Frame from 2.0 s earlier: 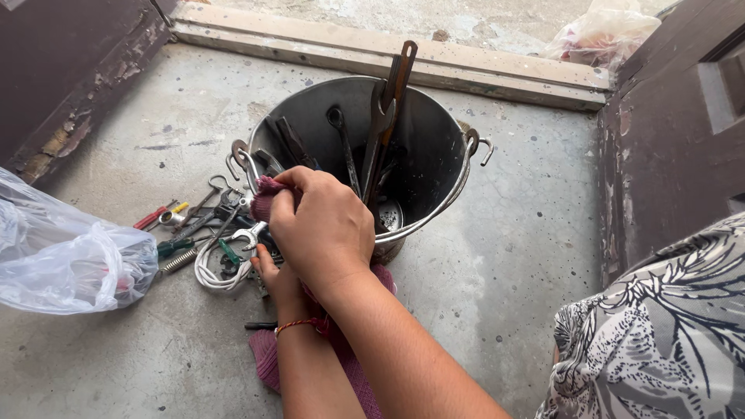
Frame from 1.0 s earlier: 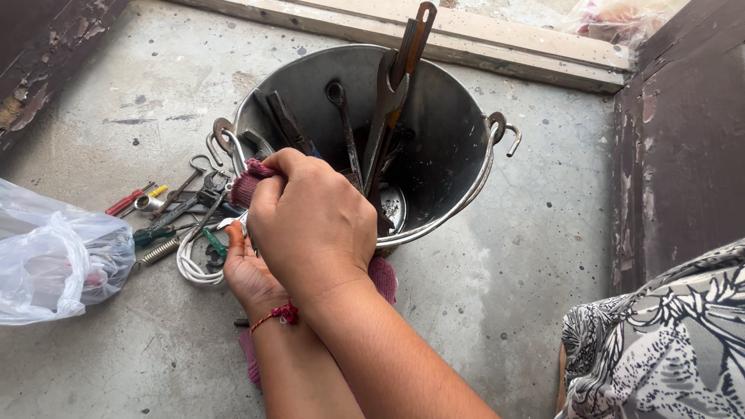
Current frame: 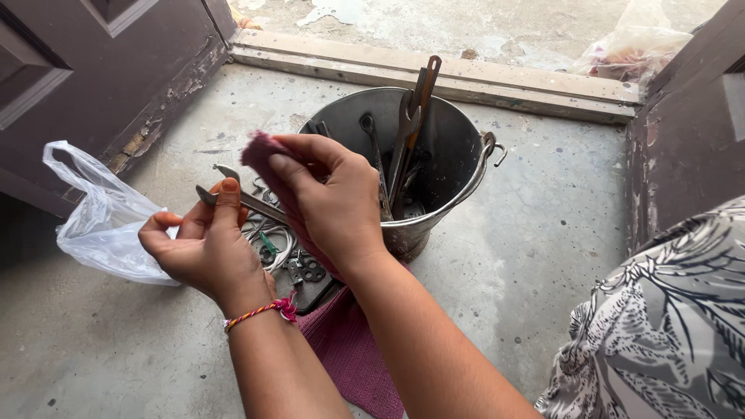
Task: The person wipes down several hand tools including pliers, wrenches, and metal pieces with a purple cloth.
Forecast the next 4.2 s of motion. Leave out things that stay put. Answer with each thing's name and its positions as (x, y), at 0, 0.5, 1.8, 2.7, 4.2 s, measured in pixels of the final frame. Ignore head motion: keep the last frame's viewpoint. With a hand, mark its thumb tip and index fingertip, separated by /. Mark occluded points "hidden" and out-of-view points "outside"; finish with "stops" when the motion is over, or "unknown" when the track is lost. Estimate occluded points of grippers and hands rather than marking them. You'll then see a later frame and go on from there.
purple knitted cloth: (340, 320) (323, 335) (325, 364) (333, 330) (330, 333)
steel open-end wrench: (262, 207) (225, 180) (230, 182) (254, 187) (212, 208)
left hand: (228, 183)/(190, 207) (199, 161)/(183, 163) (217, 167)/(206, 168) (230, 159)/(217, 155) (110, 149)/(101, 149)
right hand: (283, 159)/(285, 140) (259, 200)/(259, 185) (271, 154)/(239, 181) (249, 192)/(285, 161) (239, 236)/(256, 207)

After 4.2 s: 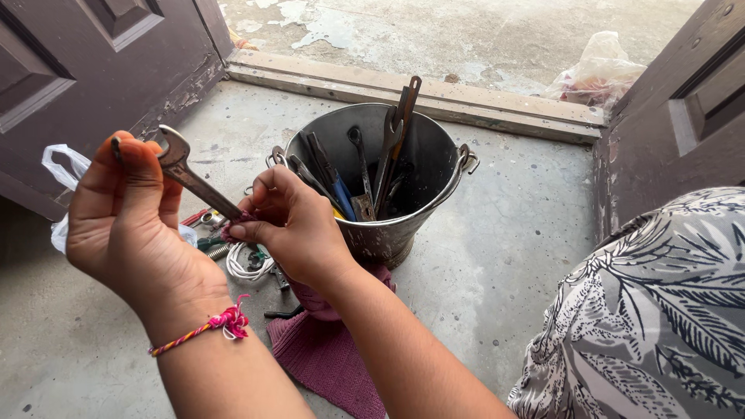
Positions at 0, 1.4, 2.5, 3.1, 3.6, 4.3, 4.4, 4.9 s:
purple knitted cloth: (317, 314) (326, 314) (314, 300) (322, 308) (340, 296) (339, 300) (339, 300) (350, 283)
steel open-end wrench: (215, 198) (209, 162) (126, 208) (190, 182) (205, 203) (271, 172) (275, 171) (291, 195)
left hand: (138, 141)/(130, 143) (219, 161)/(219, 143) (127, 212)/(163, 186) (182, 176)/(219, 153) (186, 193)/(216, 178) (239, 164)/(276, 153) (234, 159)/(286, 153) (234, 155)/(307, 168)
right hand: (237, 227)/(253, 200) (260, 218)/(272, 211) (246, 197)/(239, 193) (241, 233)/(238, 212) (294, 178)/(309, 195) (263, 210)/(280, 183) (265, 205)/(285, 173) (328, 134)/(359, 109)

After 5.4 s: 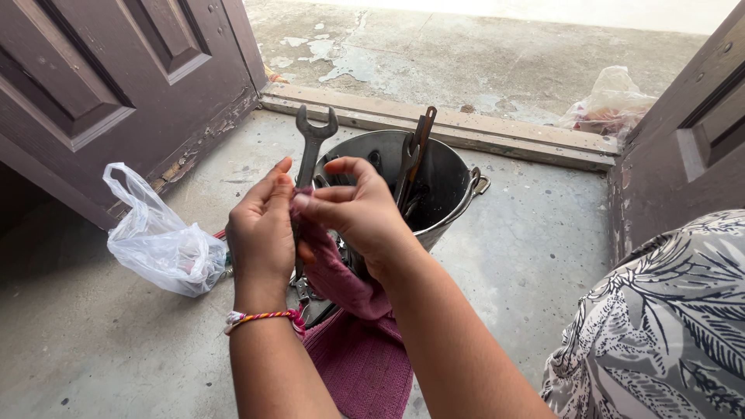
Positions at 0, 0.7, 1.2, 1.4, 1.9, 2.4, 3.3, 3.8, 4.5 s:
purple knitted cloth: (359, 300) (360, 293) (365, 269) (368, 274) (365, 282) (355, 338) (368, 301) (370, 287) (376, 285)
steel open-end wrench: (303, 192) (321, 209) (308, 158) (317, 164) (284, 190) (327, 199) (303, 213) (323, 164) (361, 185)
left hand: (278, 167)/(291, 162) (286, 171)/(330, 210) (272, 161)/(303, 198) (297, 166)/(315, 178) (323, 176)/(311, 193) (310, 177)/(308, 189) (321, 184)/(322, 191) (312, 175)/(321, 184) (344, 180)/(358, 184)
right hand: (299, 208)/(322, 173) (307, 182)/(341, 108) (354, 136)/(373, 99) (328, 142)/(325, 113) (320, 169)/(328, 156) (316, 158)/(318, 153) (334, 182)/(332, 145) (341, 151)/(346, 112) (391, 124)/(376, 107)

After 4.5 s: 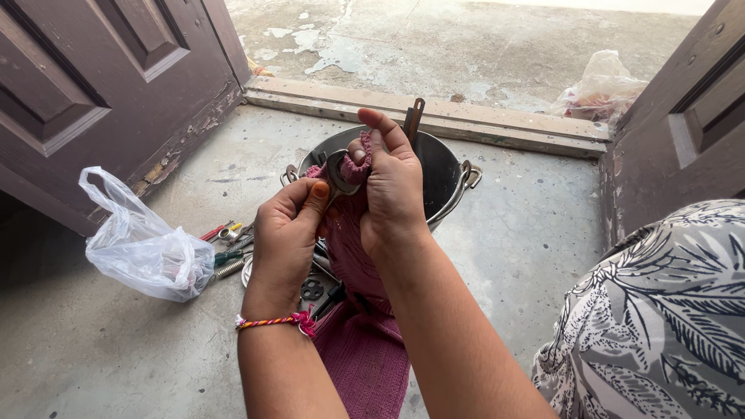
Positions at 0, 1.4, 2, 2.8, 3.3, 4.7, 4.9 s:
purple knitted cloth: (361, 291) (369, 295) (382, 300) (379, 305) (359, 298) (310, 233) (312, 230)
steel open-end wrench: (326, 198) (320, 192) (360, 213) (405, 205) stops
left hand: (325, 183)/(340, 187) (305, 182)/(301, 162) (304, 174)/(364, 193) (290, 175)/(355, 193) (236, 185)/(294, 162) (357, 266)/(340, 268) (362, 266)/(341, 269)
right hand: (371, 123)/(355, 105) (358, 168)/(343, 175) (388, 169)/(373, 179) (374, 166)/(362, 180) (344, 170)/(339, 174) (321, 197)/(315, 190) (321, 195)/(314, 187)

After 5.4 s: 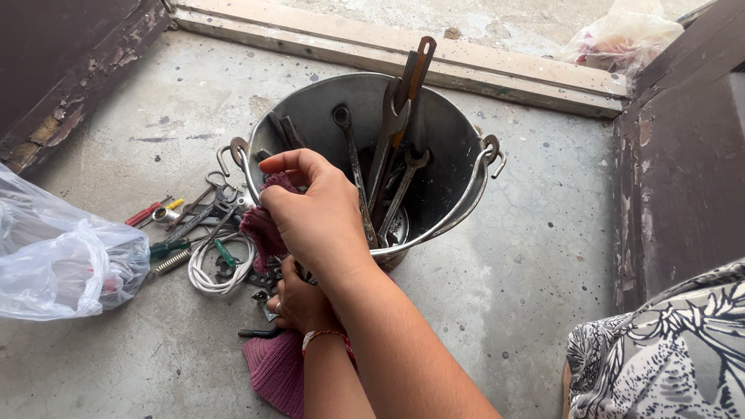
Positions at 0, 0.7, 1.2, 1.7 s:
purple knitted cloth: (265, 235) (325, 348) outside outside
small flat metal piece: hidden (208, 248) (168, 276) (161, 282)
left hand: (334, 258)/(302, 257) (165, 235)/(210, 227) (5, 266)/(213, 236) (122, 241)/(170, 250)
right hand: (275, 192)/(268, 170) (270, 166)/(275, 135) (172, 285)/(157, 254) (169, 258)/(147, 229)

